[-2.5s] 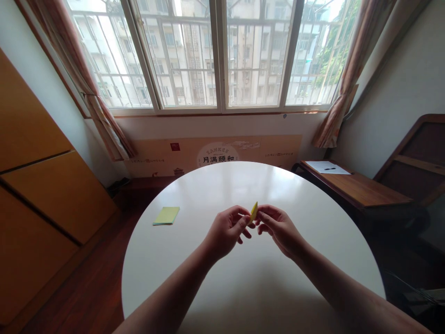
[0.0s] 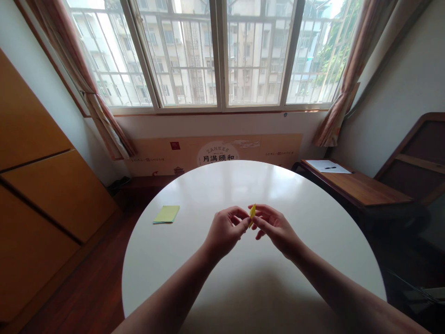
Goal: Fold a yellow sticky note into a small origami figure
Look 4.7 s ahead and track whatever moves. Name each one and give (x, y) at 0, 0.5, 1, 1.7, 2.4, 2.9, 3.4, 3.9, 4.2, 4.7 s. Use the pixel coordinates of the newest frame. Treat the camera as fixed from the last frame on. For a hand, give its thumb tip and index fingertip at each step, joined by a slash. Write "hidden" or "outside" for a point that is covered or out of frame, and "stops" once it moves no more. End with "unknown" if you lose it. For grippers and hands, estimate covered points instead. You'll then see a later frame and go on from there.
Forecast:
folded yellow sticky note: (252, 213) (250, 213) (250, 211) (248, 214) (247, 219) (245, 216) (244, 217) (247, 218) stops
left hand: (253, 220)/(251, 223) (245, 218)/(247, 212) (250, 217)/(250, 214) (249, 218)/(249, 216) (247, 222)/(249, 219) (245, 216)/(244, 217) (244, 218)/(248, 213) (248, 218)/(252, 216) stops
right hand: (252, 219)/(248, 210) (249, 219)/(248, 210) (255, 214)/(250, 209) (255, 217)/(251, 211) (253, 219)/(249, 213) (253, 217)/(249, 212) (252, 219)/(248, 214) (250, 220)/(245, 221) (251, 220)/(246, 221) (252, 220)/(246, 217)

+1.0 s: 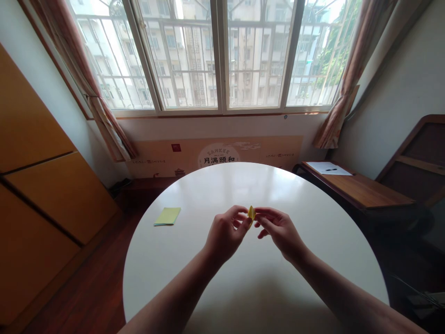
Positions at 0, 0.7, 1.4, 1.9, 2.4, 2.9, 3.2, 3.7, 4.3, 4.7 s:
folded yellow sticky note: (251, 213) (249, 216) (248, 222) (246, 218) (246, 220) (248, 220) (247, 222) (249, 223) (244, 217) (245, 219)
left hand: (252, 220)/(251, 216) (251, 220)/(251, 218) (248, 224)/(250, 221) (247, 218)/(246, 220) (246, 221)/(249, 215) (249, 220)/(253, 218) (247, 221)/(252, 219) (246, 220)/(253, 219) (239, 214)/(246, 211) (240, 218)/(246, 213)
right hand: (256, 216)/(251, 212) (256, 219)/(252, 213) (255, 221)/(250, 215) (255, 219)/(250, 214) (254, 221)/(250, 216) (252, 222)/(247, 223) (252, 222)/(248, 223) (253, 222)/(247, 220) (253, 222)/(247, 210) (247, 228)/(244, 215)

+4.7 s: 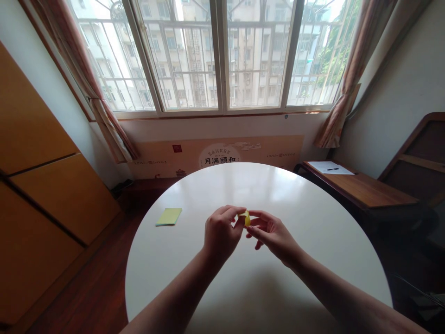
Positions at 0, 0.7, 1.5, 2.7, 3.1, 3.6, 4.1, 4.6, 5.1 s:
folded yellow sticky note: (246, 219) (255, 214) (247, 281) (258, 225) (264, 225) (265, 226) (259, 220) (254, 216) (254, 218)
left hand: (240, 218)/(246, 212) (252, 221)/(255, 211) (218, 198)/(230, 200) (257, 216)/(260, 219) (261, 222)/(264, 217) (262, 222)/(265, 222) (256, 216)/(259, 218) (252, 213)/(253, 213) (252, 214)/(254, 212)
right hand: (248, 228)/(245, 215) (256, 216)/(248, 211) (254, 295)/(231, 268) (259, 222)/(261, 225) (260, 221)/(261, 214) (257, 224)/(259, 218) (258, 221)/(260, 211) (260, 219)/(262, 216) (257, 220)/(261, 211)

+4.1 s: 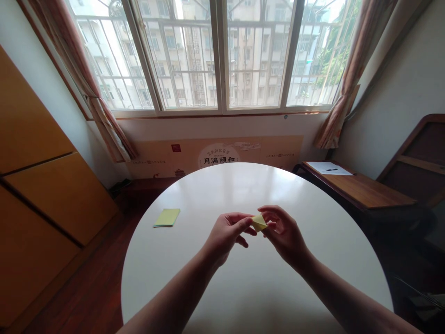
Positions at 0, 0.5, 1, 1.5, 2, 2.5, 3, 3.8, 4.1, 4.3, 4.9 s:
folded yellow sticky note: (259, 223) (254, 219) (254, 220) (255, 219) (256, 219) (256, 223) (263, 222) (245, 222) (248, 223) (249, 225) (250, 228)
left hand: (256, 219)/(259, 221) (252, 215)/(253, 215) (251, 216)/(253, 214) (253, 217)/(254, 216) (254, 218)/(254, 218) (252, 218)/(252, 221) (261, 230)/(255, 213) (246, 223)/(252, 219) (250, 223)/(253, 217) (252, 224)/(255, 222) (249, 227)/(249, 227)
right hand: (258, 224)/(260, 213) (260, 222)/(262, 219) (257, 223)/(261, 214) (256, 222)/(256, 216) (254, 225)/(255, 215) (259, 225)/(256, 213) (259, 222)/(266, 222) (257, 223)/(253, 220) (254, 225)/(249, 225) (254, 226)/(250, 226) (256, 227)/(252, 222)

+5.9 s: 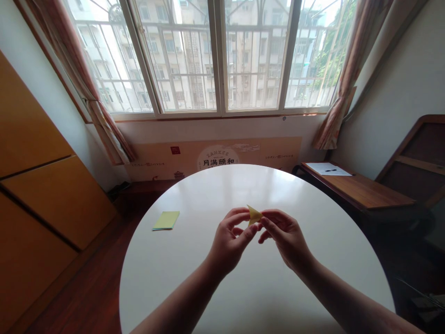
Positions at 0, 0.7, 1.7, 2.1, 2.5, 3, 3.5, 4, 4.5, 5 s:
folded yellow sticky note: (254, 215) (248, 218) (245, 220) (243, 218) (244, 219) (247, 221) (247, 222) (249, 226) (255, 229) (256, 227)
left hand: (258, 225)/(261, 218) (257, 225)/(259, 225) (257, 221)/(257, 227) (254, 221)/(250, 226) (253, 222)/(241, 214) (257, 226)/(247, 215) (257, 225)/(251, 214) (261, 229)/(253, 215) (258, 224)/(255, 225) (253, 220)/(256, 223)
right hand: (262, 221)/(260, 216) (257, 226)/(253, 220) (256, 228)/(252, 223) (255, 227)/(252, 223) (253, 227)/(251, 226) (256, 224)/(252, 223) (258, 224)/(254, 223) (257, 226)/(253, 226) (261, 224)/(258, 224) (260, 224)/(256, 223)

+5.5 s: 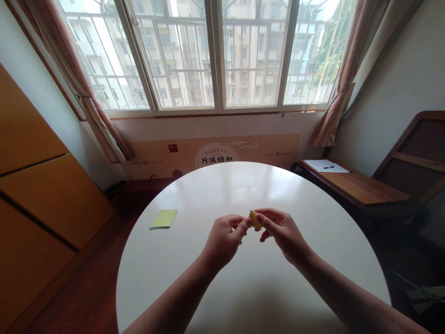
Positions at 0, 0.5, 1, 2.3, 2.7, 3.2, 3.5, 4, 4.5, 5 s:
left hand: (251, 221)/(257, 226) (252, 221)/(252, 223) (250, 217)/(251, 220) (251, 218)/(251, 222) (251, 219)/(251, 224) (253, 221)/(253, 228) (252, 218)/(252, 225) (248, 214)/(247, 218) stops
right hand: (256, 217)/(250, 216) (253, 221)/(249, 221) (254, 218)/(249, 218) (254, 220)/(250, 218) (254, 221)/(250, 221) (255, 221)/(252, 225) (256, 217)/(251, 221) (253, 221)/(249, 228) (255, 217)/(250, 220) (252, 221)/(250, 225)

